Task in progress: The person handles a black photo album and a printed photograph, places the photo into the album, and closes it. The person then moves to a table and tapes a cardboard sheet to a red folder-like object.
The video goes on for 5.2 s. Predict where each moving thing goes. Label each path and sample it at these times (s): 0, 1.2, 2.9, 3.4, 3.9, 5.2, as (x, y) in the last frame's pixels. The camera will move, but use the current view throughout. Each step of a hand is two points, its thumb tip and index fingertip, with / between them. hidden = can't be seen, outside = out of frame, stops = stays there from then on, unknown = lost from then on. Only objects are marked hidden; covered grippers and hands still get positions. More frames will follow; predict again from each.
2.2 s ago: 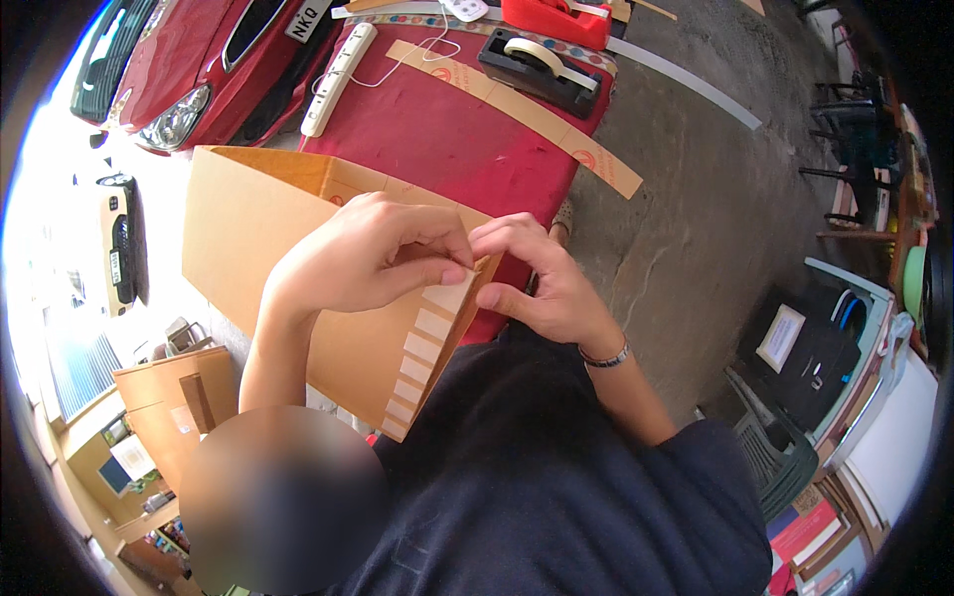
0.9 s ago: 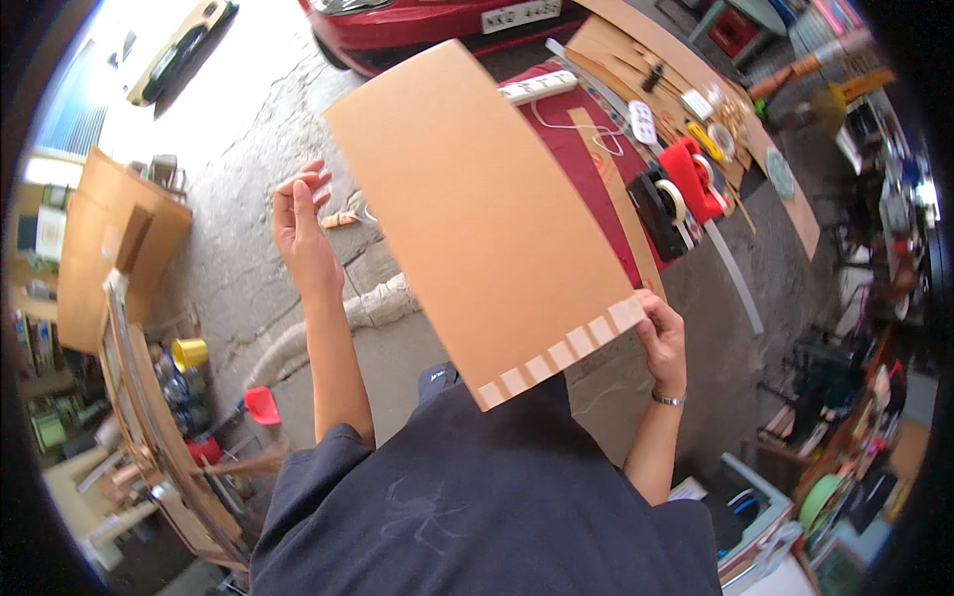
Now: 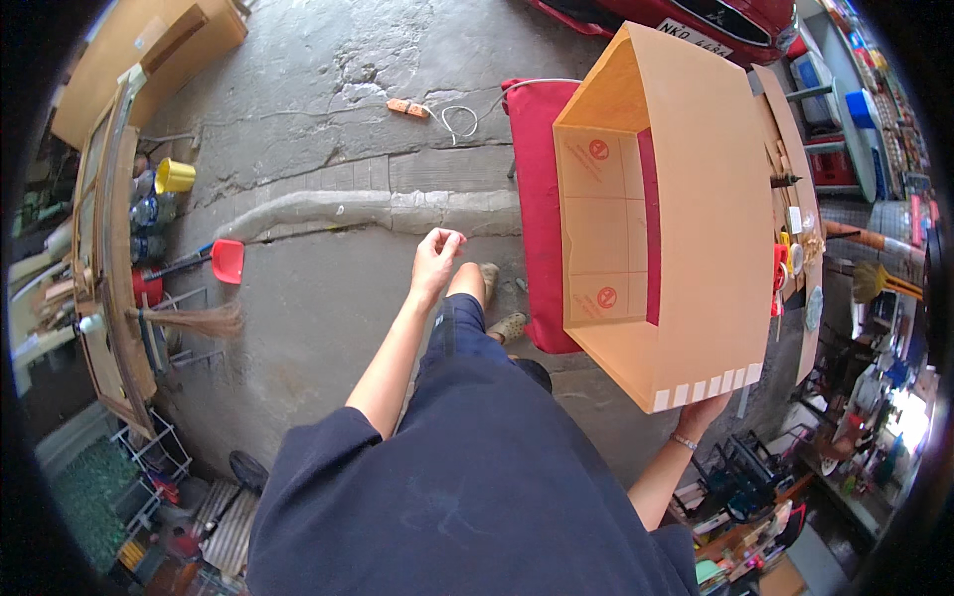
box frame of brown paper-covered acrylic sheets: (671, 223) (661, 197) (651, 235) (644, 181) (661, 129) (602, 249)
left hand: (457, 234)/(461, 238) (399, 235)/(400, 242) (608, 100)/(606, 89) (570, 74)/(564, 65) (528, 110)/(516, 106) (616, 346)/(592, 361)
right hand: (730, 380)/(725, 359) (526, 260)/(533, 260) (621, 371)/(628, 381) (668, 346)/(673, 353) (746, 243)/(748, 242) (690, 120)/(686, 107)

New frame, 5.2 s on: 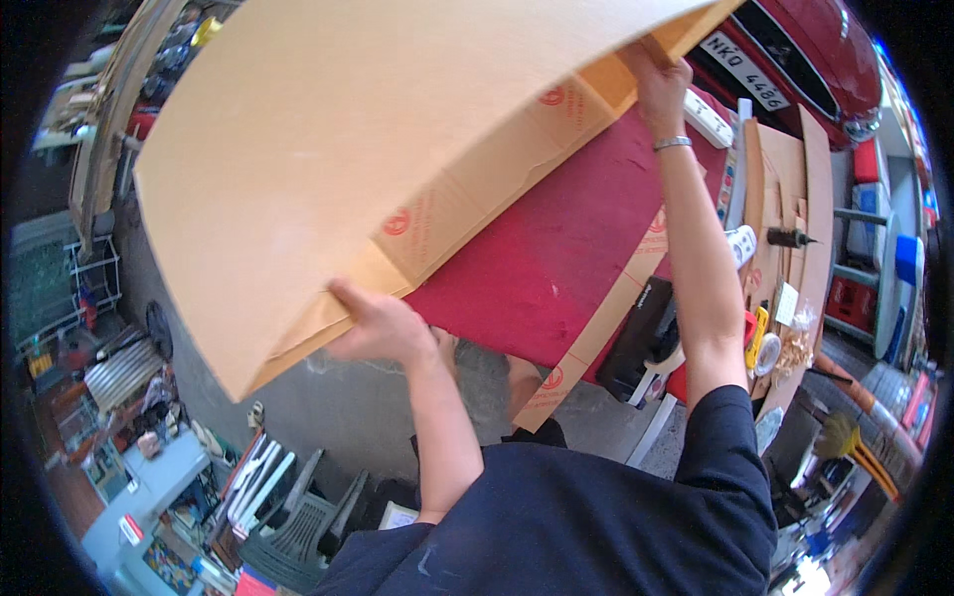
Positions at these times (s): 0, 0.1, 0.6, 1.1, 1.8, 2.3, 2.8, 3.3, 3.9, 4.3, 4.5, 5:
box frame of brown paper-covered acrylic sheets: (388, 142) (384, 169) (315, 207) (313, 220) (373, 211) (402, 234) (474, 223) (451, 217) (432, 216) (426, 214) (429, 212) (434, 216)
left hand: (329, 270)/(308, 280) (355, 278)/(329, 286) (321, 306)/(303, 278) (319, 199)/(328, 170) (337, 186)/(338, 177) (341, 185)/(343, 175) (352, 185)/(356, 176) (354, 180)/(357, 174) (357, 194)/(353, 184) (364, 213)/(344, 187) (365, 208)/(347, 188) (356, 204)/(353, 196)
right hand: (635, 43)/(634, 27) (639, 50)/(639, 36) (621, 160)/(631, 159) (421, 299)/(436, 283) (431, 287)/(432, 284) (426, 281)/(433, 278) (433, 281)/(440, 279) (435, 279)/(444, 278) (439, 280)/(447, 278) (437, 280)/(450, 286) (436, 279)/(450, 280) (449, 285)/(459, 280)

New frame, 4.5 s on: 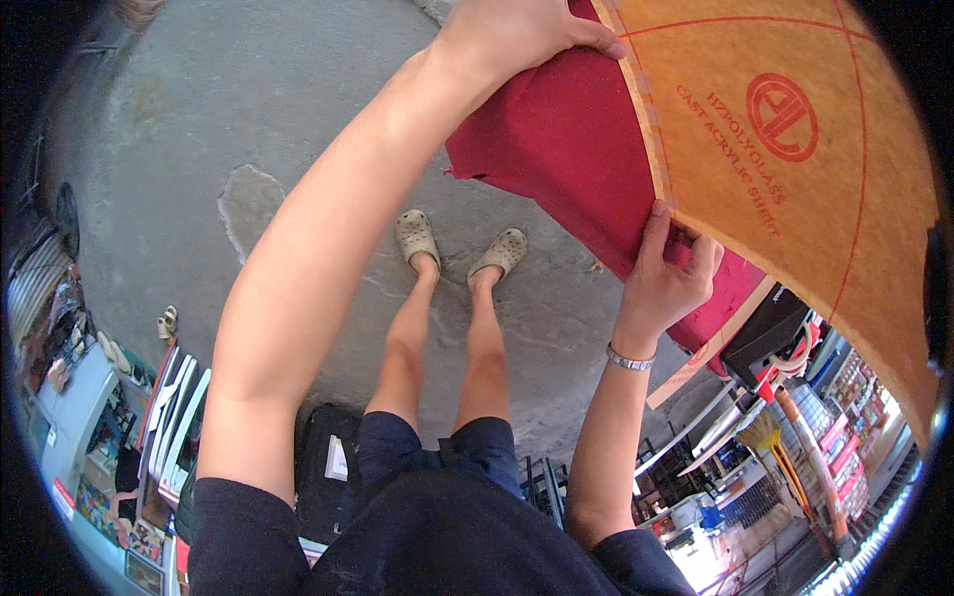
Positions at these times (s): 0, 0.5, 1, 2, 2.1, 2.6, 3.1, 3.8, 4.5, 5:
box frame of brown paper-covered acrylic sheets: (790, 149) (796, 161) (792, 166) (793, 154) (797, 156) (800, 175) (789, 185) (761, 97) (797, 98) (793, 78)
left hand: (616, 40)/outside (606, 23)/(604, 8) (601, 15)/(598, 2) (673, 102)/(617, 29) (675, 101)/(616, 26) (671, 129)/(627, 44) (666, 237)/(649, 191) (670, 226)/(654, 214) (549, 281)/(542, 263) (474, 382)/(439, 375)
right hand: (663, 204)/(677, 214) (670, 219)/(687, 218) (671, 221)/(690, 219) (664, 219)/(684, 218) (664, 221)/(684, 219) (668, 227)/(680, 230) (673, 223)/(682, 219) (680, 220)/(684, 209) (682, 208)/(685, 198) (681, 213)/(685, 202)

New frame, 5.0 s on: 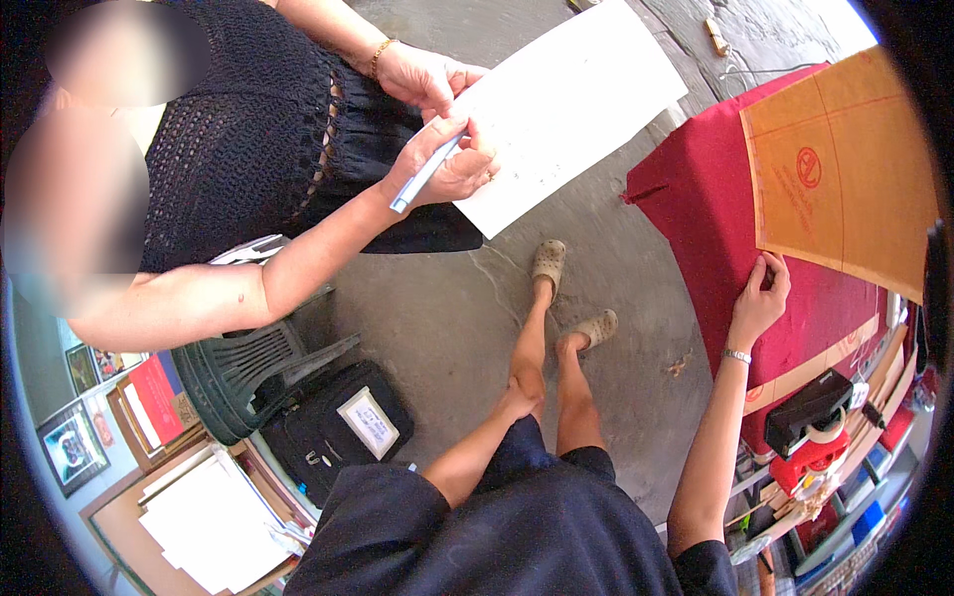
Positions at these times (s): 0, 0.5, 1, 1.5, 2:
box frame of brown paper-covered acrylic sheets: (842, 171) (841, 176) (839, 187) (830, 189) (824, 199)
left hand: (538, 393)/(511, 374) (531, 392)/(503, 371) (527, 390)/(500, 367) (524, 383)/(499, 361) (573, 350)/(569, 323)

